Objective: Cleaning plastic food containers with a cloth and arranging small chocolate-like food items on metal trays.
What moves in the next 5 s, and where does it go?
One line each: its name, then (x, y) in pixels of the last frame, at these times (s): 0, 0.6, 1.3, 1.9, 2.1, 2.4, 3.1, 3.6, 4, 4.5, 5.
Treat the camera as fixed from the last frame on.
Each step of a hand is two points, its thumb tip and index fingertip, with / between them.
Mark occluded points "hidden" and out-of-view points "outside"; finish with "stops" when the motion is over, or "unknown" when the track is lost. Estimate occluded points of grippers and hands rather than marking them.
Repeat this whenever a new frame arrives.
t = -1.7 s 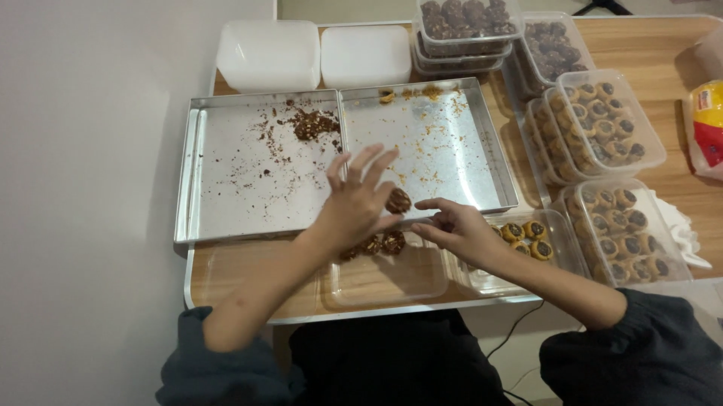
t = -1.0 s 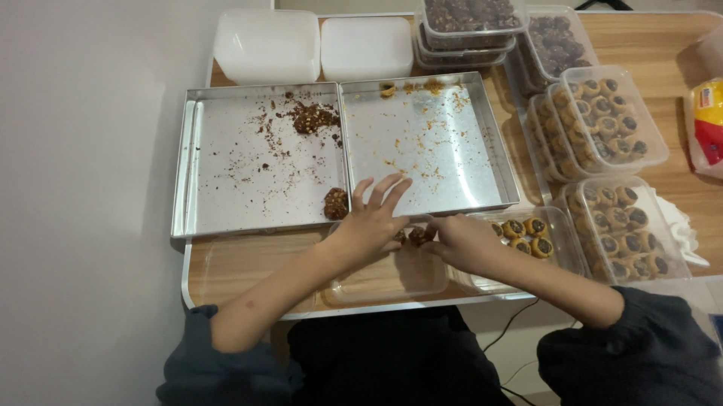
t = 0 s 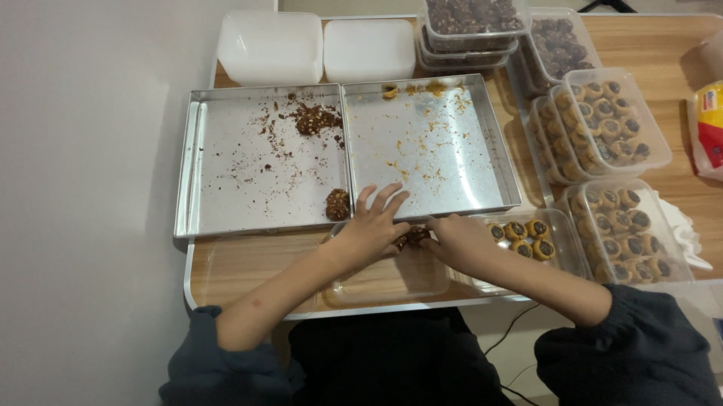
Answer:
chocolate nut cookie: (338, 211) (338, 211) (338, 211) (340, 210) (339, 205) (351, 237) (353, 268) stops
chocolate nut cookie: (307, 122) (307, 122) (307, 122) (307, 122) (307, 122) (307, 122) (307, 122) (307, 122) (307, 119) (308, 120) (373, 225)
left hand: (393, 254)/(401, 230) (393, 253)/(401, 230) (327, 197)/(333, 186) (320, 213)/(347, 196) (323, 214)/(334, 196) (343, 258)/(349, 229) (342, 280)/(346, 252) (310, 179)/(313, 162) (316, 137)/(300, 115) (320, 135)/(302, 117) (370, 246)/(370, 217)
right hand: (428, 242)/(431, 232) (428, 243)/(432, 237) (426, 241)/(429, 233) (427, 243)/(429, 236) (425, 243)/(426, 236) (422, 242)/(422, 234) (422, 246)/(422, 238) (421, 241)/(420, 235) (426, 237)/(426, 232) (426, 235)/(424, 226) (419, 237)/(416, 224)

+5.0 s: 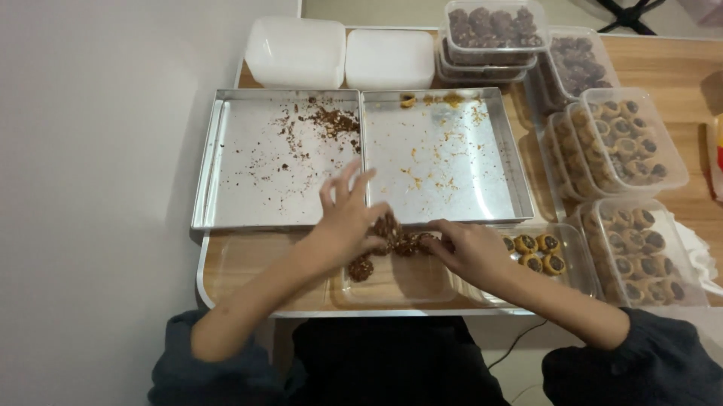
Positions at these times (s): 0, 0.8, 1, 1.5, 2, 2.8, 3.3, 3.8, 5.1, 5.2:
chocolate nut cookie: (385, 227) (386, 270) stops
chocolate nut cookie: (352, 201) (352, 201) (352, 201) (352, 201) (351, 202) (355, 203) (413, 273) (410, 275) (403, 272) (403, 272)
white wiping cloth: (696, 250) (696, 250) (696, 250) (696, 250) (696, 250) (696, 250) (696, 250) (696, 250) outside outside
left hand: (381, 247)/(382, 219) (373, 285)/(381, 256) (373, 283)/(384, 254) (359, 248)/(364, 228) (347, 217)/(348, 191) (359, 221)/(348, 199) (405, 285)/(410, 260) (399, 283)/(410, 259) (448, 271)/(452, 254) (419, 274)/(420, 256)
right hand: (429, 241)/(427, 228) (435, 248)/(431, 236) (433, 250)/(430, 238) (436, 250)/(432, 237) (436, 247)/(433, 236) (436, 246)/(434, 234) (443, 247)/(440, 232) (458, 250)/(454, 233) outside (720, 212)/outside

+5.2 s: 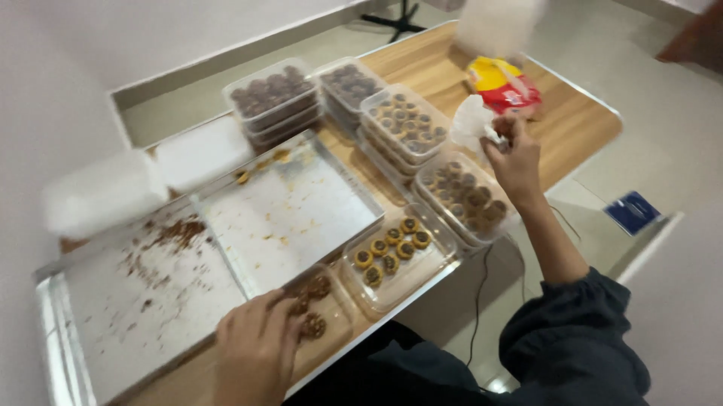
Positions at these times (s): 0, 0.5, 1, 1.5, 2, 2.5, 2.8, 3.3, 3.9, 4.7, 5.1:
white wiping cloth: (474, 122) (359, 216) (337, 247) (304, 272) (182, 399) outside outside (206, 361) outside (241, 365) outside
clear plastic lid: outside outside outside outside outside outside outside outside (231, 372) (191, 404) (230, 353)
left hand: (298, 322)/(291, 306) outside outside outside outside outside outside outside outside outside outside
right hand: (485, 140)/(495, 126) (387, 221)/(380, 208) (362, 250)/(351, 231) (326, 284)/(314, 266) outside/(184, 374) outside outside (235, 376)/(216, 350) outside (260, 375)/(237, 363) outside

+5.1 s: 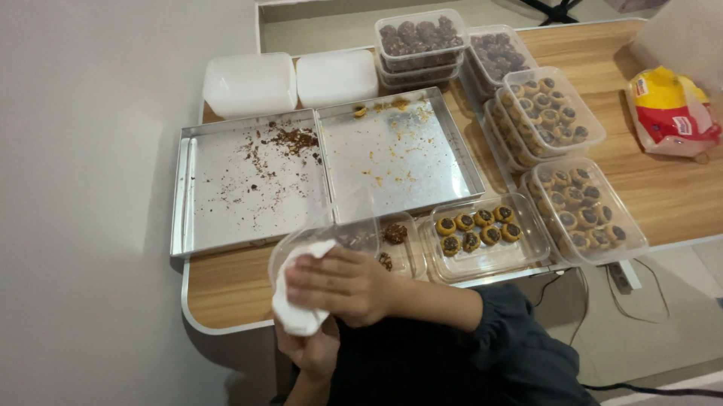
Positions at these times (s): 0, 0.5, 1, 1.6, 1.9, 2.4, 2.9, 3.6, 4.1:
white wiping cloth: (300, 289) (339, 261) (355, 262) (378, 230) (393, 211) (364, 241) (352, 253) (375, 260) (416, 232)
clear plastic lid: (322, 248) (272, 278) (285, 275) (313, 240) (345, 265) (346, 300) (348, 317) (279, 249) (337, 263)
left hand: (303, 317)/(286, 287) (261, 324)/(226, 306) (280, 326)/(220, 291) (314, 268)/(307, 254) (331, 286)/(327, 265) (331, 311)/(333, 296) (327, 311)/(338, 298) (275, 279)/(255, 276) (301, 270)/(294, 258)
right hand: (315, 307)/(293, 287) (347, 279)/(334, 260) (349, 265)/(353, 260) (371, 239)/(365, 226) (385, 222)/(381, 211) (367, 258)/(355, 251) (362, 268)/(340, 247) (374, 268)/(366, 253) (410, 235)/(409, 226)

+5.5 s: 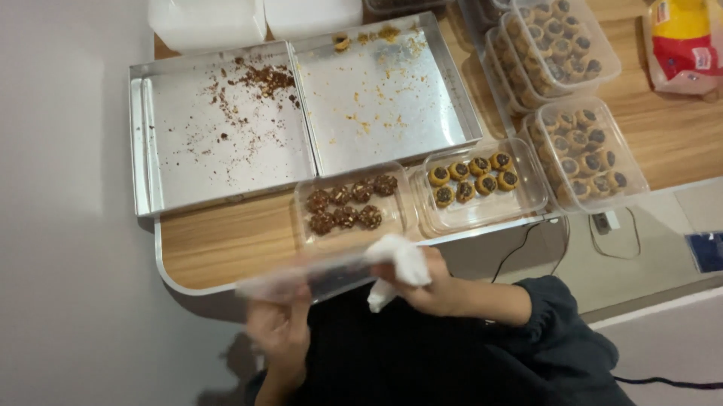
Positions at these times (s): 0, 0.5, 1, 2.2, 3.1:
chocolate nut cookie: (385, 185) (385, 185) (385, 185) (385, 185) (404, 186)
chocolate nut cookie: (369, 218) (369, 218) (369, 218) (369, 218) (385, 220)
white wiping cloth: (398, 264) (433, 277) (444, 229) (392, 251) (413, 265)
clear plastic lid: (319, 274) (391, 273) (364, 213) (266, 272) (345, 235)
clear plastic container of chocolate cookies: (352, 210) (352, 210) (352, 210) (358, 213) (370, 212)
left hand: (304, 282)/(285, 271) (380, 272)/(377, 274) (312, 246)/(320, 236) (252, 330)/(256, 334) (335, 280)/(336, 275)
right hand: (389, 274)/(374, 264) (435, 276)/(422, 264) (444, 252)/(431, 246) (403, 224)/(399, 232) (413, 250)/(414, 244)

